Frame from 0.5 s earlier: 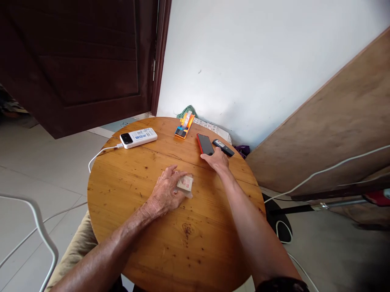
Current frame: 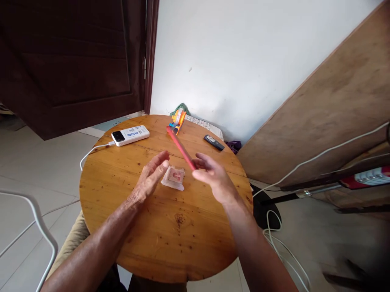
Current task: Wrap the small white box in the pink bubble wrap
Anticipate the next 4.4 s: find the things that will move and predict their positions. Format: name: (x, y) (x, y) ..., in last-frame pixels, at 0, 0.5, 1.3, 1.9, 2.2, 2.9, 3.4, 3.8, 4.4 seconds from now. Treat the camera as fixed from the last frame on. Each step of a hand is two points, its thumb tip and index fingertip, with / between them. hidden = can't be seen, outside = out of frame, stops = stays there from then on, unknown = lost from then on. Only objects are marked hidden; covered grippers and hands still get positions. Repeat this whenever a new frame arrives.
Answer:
smartphone in red case: (182, 149) (153, 160) (160, 164) (172, 174) (180, 176) (203, 152) (193, 141) stops
left hand: (167, 160)/(170, 154) (137, 150)/(154, 147) (146, 149)/(164, 152) (158, 153)/(177, 157) (153, 150)/(173, 158) (147, 154)/(158, 159) (157, 159)/(160, 160) (166, 167)/(165, 163) (171, 183)/(175, 168)
right hand: (191, 171)/(192, 155) (165, 176)/(171, 155) (183, 178)/(174, 171) (188, 202)/(179, 204) (193, 205)/(183, 203) (211, 171)/(207, 172) (201, 149)/(198, 148) (202, 152)/(206, 147) (181, 159)/(185, 169)

